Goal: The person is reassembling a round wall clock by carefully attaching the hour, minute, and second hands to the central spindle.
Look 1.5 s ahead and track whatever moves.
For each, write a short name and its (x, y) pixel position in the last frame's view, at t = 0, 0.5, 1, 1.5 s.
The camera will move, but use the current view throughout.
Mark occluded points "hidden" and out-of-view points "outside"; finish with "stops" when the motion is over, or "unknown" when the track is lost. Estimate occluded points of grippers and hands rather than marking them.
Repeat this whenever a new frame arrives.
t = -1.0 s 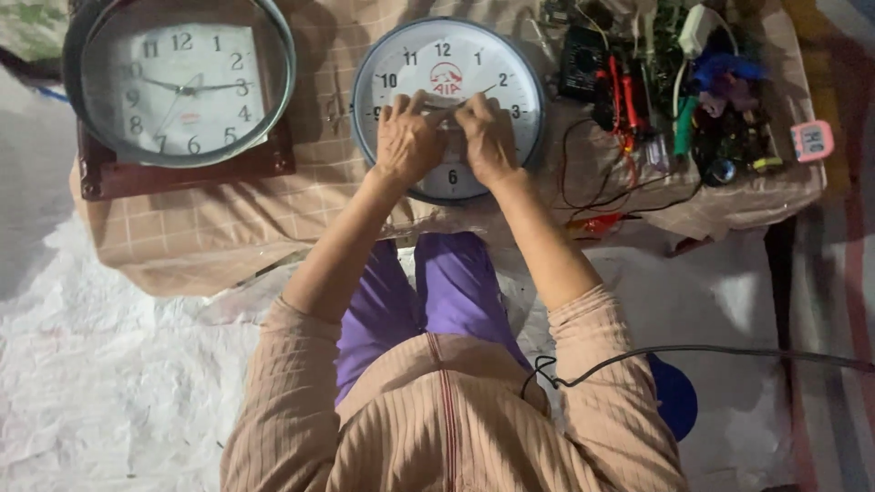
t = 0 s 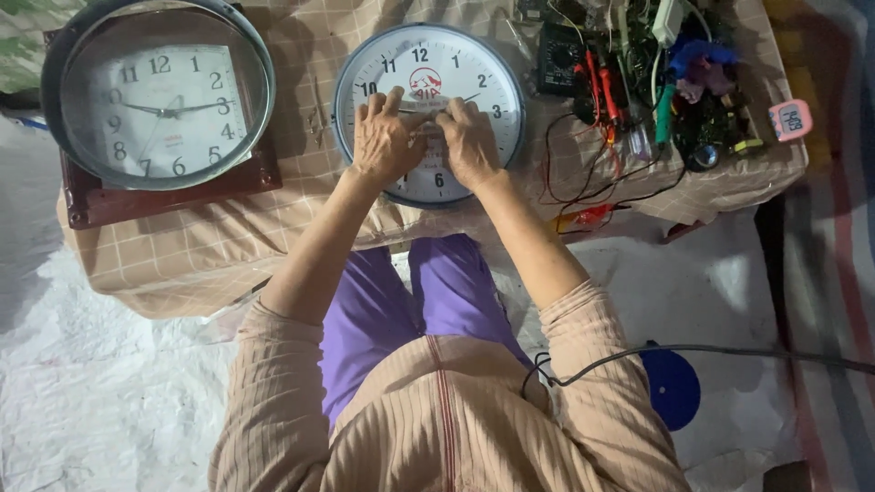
thin clock second hand: (450, 105) (446, 107) (434, 116) (434, 117)

